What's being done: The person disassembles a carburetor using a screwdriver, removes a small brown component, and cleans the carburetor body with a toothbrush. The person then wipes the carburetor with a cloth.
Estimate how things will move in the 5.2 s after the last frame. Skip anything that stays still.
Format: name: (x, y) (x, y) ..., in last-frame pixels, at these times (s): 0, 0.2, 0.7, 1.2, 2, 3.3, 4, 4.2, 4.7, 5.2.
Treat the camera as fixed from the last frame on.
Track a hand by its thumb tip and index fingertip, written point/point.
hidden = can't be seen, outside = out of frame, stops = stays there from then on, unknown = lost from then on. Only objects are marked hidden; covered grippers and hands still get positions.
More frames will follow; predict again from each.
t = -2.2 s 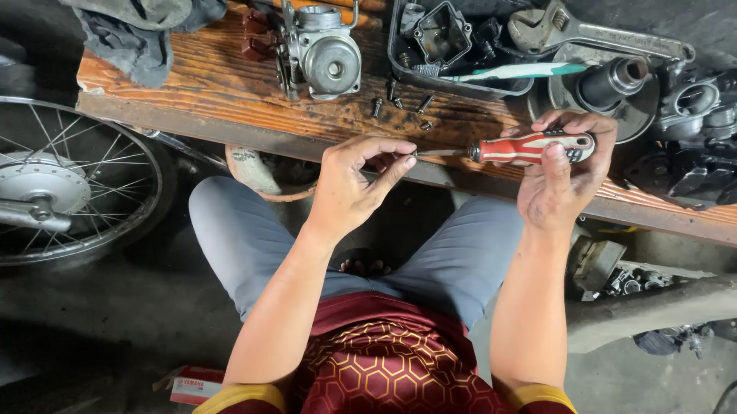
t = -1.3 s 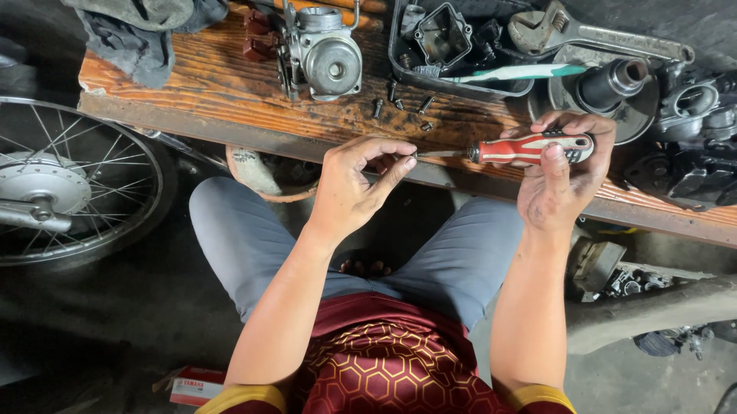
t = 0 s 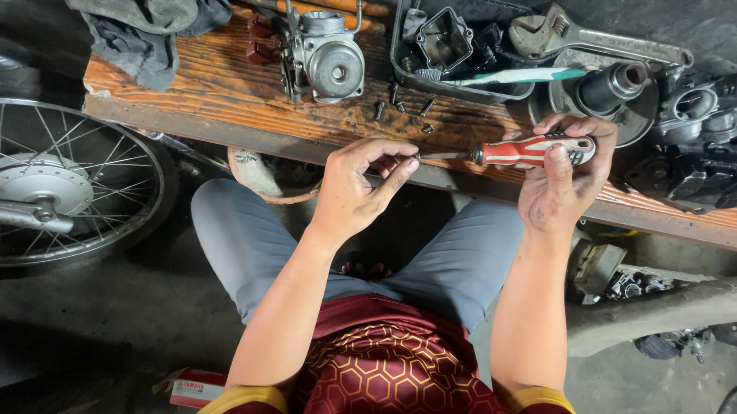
screwdriver with stars-and-stripes handle: (521, 152) (520, 151) (521, 151) (522, 150) (532, 144) stops
small dark screw: (417, 156) (417, 156) (416, 156) (416, 153) hidden hidden hidden hidden hidden (423, 129)
left hand: (413, 168)/(414, 153) (414, 169)/(413, 152) (415, 169)/(414, 150) (415, 167)/(413, 141) (421, 109)/(383, 71) (415, 106)/(397, 101) (395, 125)/(396, 116) (396, 137)/(394, 104) (405, 129)/(386, 116) (419, 140)/(426, 116)
right hand: (553, 148)/(579, 132) (554, 149)/(582, 134) (555, 148)/(579, 132) (557, 146)/(582, 132) (573, 142)/(594, 129) stops

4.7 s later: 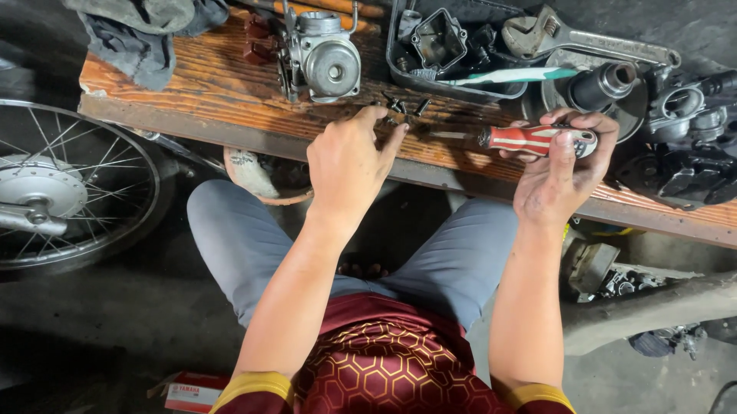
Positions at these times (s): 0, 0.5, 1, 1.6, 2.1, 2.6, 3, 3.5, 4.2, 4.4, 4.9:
screwdriver with stars-and-stripes handle: (523, 138) (523, 140) (521, 140) (519, 140) (503, 150) (504, 145) (478, 138) (448, 150) (422, 147) stops
silver carburetor body with round cap: (322, 59) (322, 59) (322, 59) (322, 59) (322, 59) (322, 59) (322, 59) (333, 65) (335, 61) (338, 60) (342, 61)
small dark screw: hidden (416, 128) (423, 135) (419, 135) (404, 148) (401, 142) (391, 105) (365, 104) hidden hidden hidden
left hand: (399, 128)/(380, 115) (413, 138)/(420, 115) (416, 143)/(419, 129) (412, 143)/(413, 112) (394, 153)/(406, 113) (401, 153)/(391, 115) (362, 110)/(302, 79) (367, 107)/(356, 40) (373, 92)/(355, 32) (374, 98)/(356, 36) (376, 97)/(330, 19)
right hand: (564, 136)/(584, 124) (563, 138)/(585, 124) (566, 141)/(583, 124) (560, 139)/(579, 125) (532, 148)/(552, 132) (536, 154)/(555, 131) (501, 149)/(528, 135) (459, 166)/(495, 161) (433, 182)/(469, 170) (466, 195)/(479, 150) (440, 190)/(478, 164)

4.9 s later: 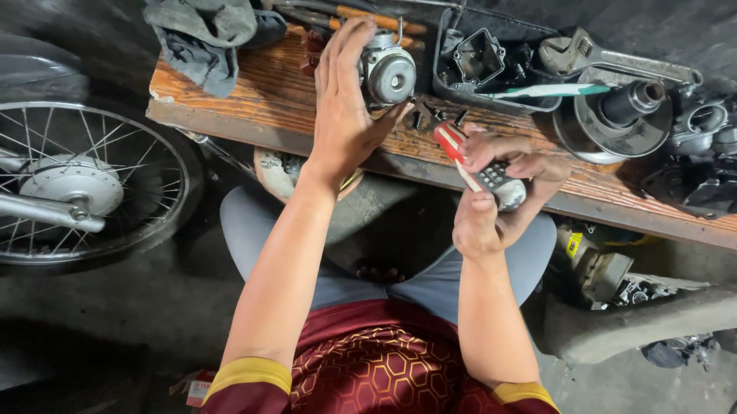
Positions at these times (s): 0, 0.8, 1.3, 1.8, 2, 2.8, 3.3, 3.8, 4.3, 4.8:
screwdriver with stars-and-stripes handle: (463, 151) (459, 142) (470, 138) (475, 121) (474, 125) (476, 124) (476, 112) (476, 120) (484, 107) (487, 113)
silver carburetor body with round cap: (383, 70) (375, 70) (380, 67) (380, 66) (381, 65) (378, 64) (378, 65) (375, 54) stops
left hand: (408, 104)/(373, 31) (407, 102)/(382, 43) (410, 99)/(385, 41) (401, 98)/(390, 41) (405, 98)/(389, 41) (400, 103)/(388, 43) (399, 101)/(384, 41) (396, 95)/(379, 34) (392, 95)/(382, 29) (396, 92)/(380, 26)
right hand: (479, 192)/(516, 169) (465, 174)/(504, 147) (482, 179)/(483, 145) (489, 142)/(526, 106) (496, 133)/(536, 133) (495, 141)/(544, 132) (498, 119)/(544, 110) (497, 166)/(541, 121) (496, 155)/(540, 91) (508, 147)/(538, 96)

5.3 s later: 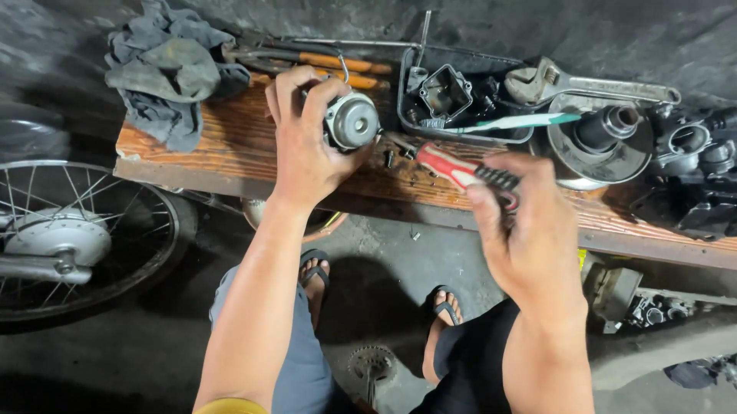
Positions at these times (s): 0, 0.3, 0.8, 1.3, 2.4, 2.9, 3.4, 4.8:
right hand: (470, 189)/(499, 163) (487, 181)/(510, 171) (483, 188)/(516, 165) (473, 193)/(509, 167) (470, 213)/(523, 161) (477, 177)/(504, 145) (465, 195)/(493, 145) (457, 217)/(476, 161)

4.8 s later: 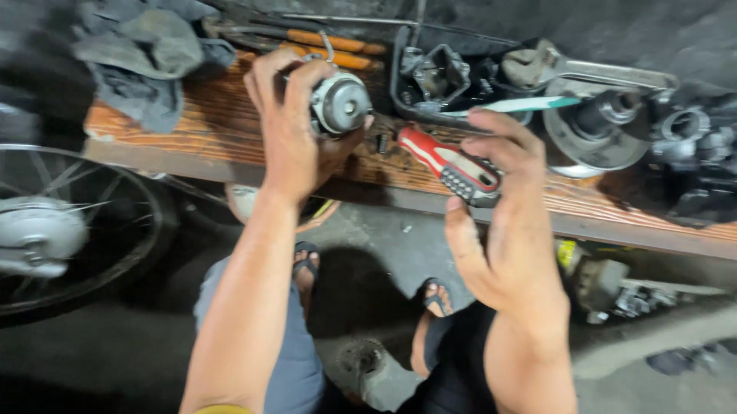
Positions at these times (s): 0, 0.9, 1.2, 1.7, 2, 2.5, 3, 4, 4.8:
screwdriver with stars-and-stripes handle: (438, 159) (438, 146) (436, 146) (438, 145) (436, 147) (438, 151) (434, 146) (434, 147) (529, 135)
right hand: (450, 202)/(469, 142) (464, 178)/(488, 115) (458, 174)/(488, 127) (465, 176)/(496, 120) (459, 186)/(484, 122) (460, 171)/(492, 150) (447, 161)/(482, 158) (450, 161)/(484, 149) (591, 148)/(598, 124)

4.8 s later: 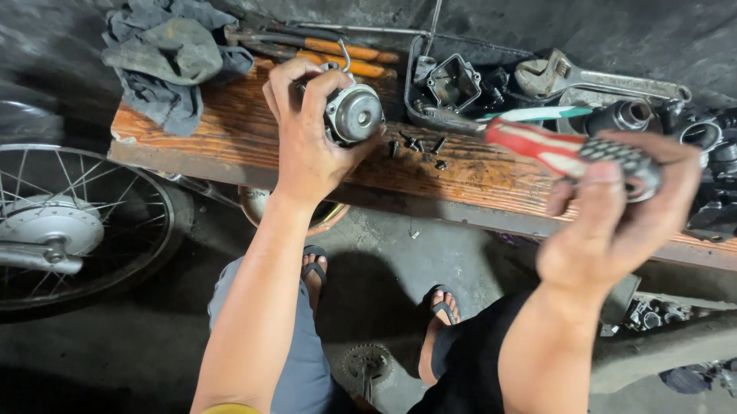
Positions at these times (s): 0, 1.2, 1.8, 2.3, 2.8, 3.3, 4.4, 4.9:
screwdriver with stars-and-stripes handle: (547, 147) (612, 169) (564, 145) (557, 142) (549, 139) (564, 147) (568, 159) (563, 149)
silver carburetor body with round cap: (347, 108) (336, 106) (319, 115) (306, 116) (301, 119) (280, 121) (317, 107) (197, 102)
left hand: (380, 131)/(349, 80) (373, 128)/(279, 61) (331, 148)/(318, 96) (315, 139)/(274, 86) (293, 135)/(265, 83) (272, 144)/(281, 93) (339, 128)/(307, 104) (149, 126)/(146, 86)
right hand: (609, 162)/(616, 139) (581, 176)/(582, 174) (529, 164)/(528, 159) (525, 159)/(524, 155) (518, 148)/(515, 135) (522, 156)/(545, 131) (526, 171)/(538, 167) (522, 163)/(533, 155)

